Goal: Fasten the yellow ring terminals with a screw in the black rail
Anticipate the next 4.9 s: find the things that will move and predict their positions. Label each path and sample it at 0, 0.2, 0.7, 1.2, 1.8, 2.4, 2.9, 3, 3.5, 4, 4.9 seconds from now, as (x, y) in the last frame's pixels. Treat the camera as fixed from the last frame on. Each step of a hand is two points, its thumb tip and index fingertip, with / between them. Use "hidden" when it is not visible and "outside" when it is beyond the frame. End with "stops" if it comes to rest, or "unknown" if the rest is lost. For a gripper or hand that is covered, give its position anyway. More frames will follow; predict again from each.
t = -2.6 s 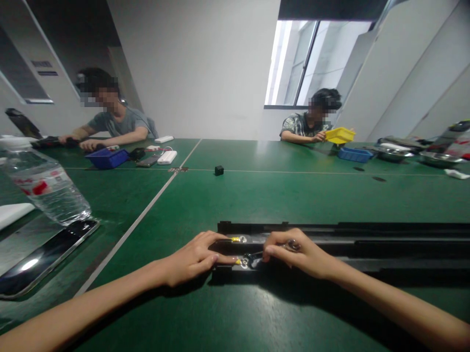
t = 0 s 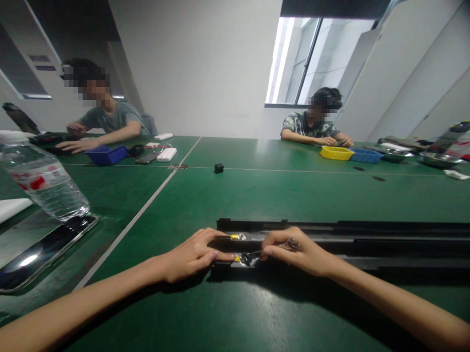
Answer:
right hand: (263, 250)/(264, 259) (264, 250)/(263, 259) (264, 253)/(265, 259) (265, 260)/(266, 259) (265, 259)/(268, 258) stops

